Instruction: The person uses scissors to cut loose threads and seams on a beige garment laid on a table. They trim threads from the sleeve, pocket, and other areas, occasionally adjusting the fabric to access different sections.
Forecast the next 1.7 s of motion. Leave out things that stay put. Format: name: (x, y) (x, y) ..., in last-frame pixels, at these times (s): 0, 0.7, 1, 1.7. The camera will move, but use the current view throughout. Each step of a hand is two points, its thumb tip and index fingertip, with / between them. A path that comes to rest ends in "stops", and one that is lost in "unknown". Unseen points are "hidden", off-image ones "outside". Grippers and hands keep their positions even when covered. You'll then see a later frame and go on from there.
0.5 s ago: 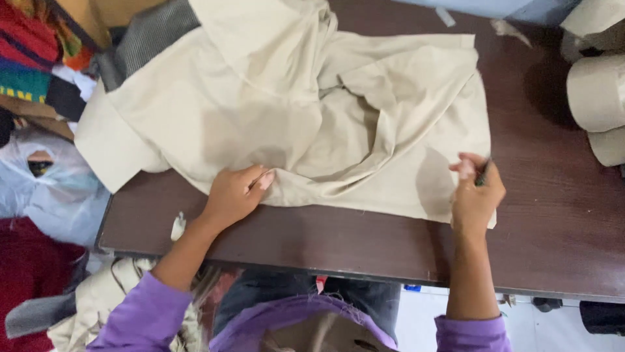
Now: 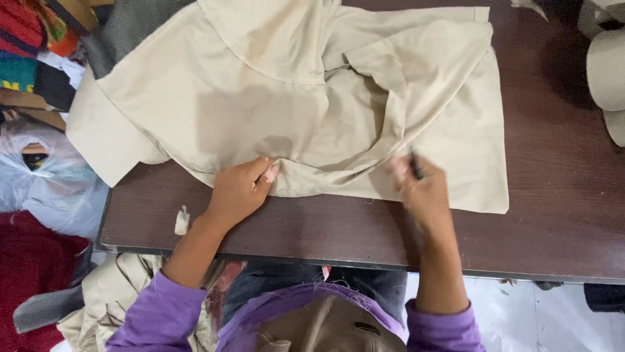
small black thread scissors: (416, 164) (417, 195) (374, 180) (345, 192)
right hand: (395, 155)/(390, 163) (393, 196)/(388, 210) (361, 182)/(358, 173) (341, 197)/(349, 188)

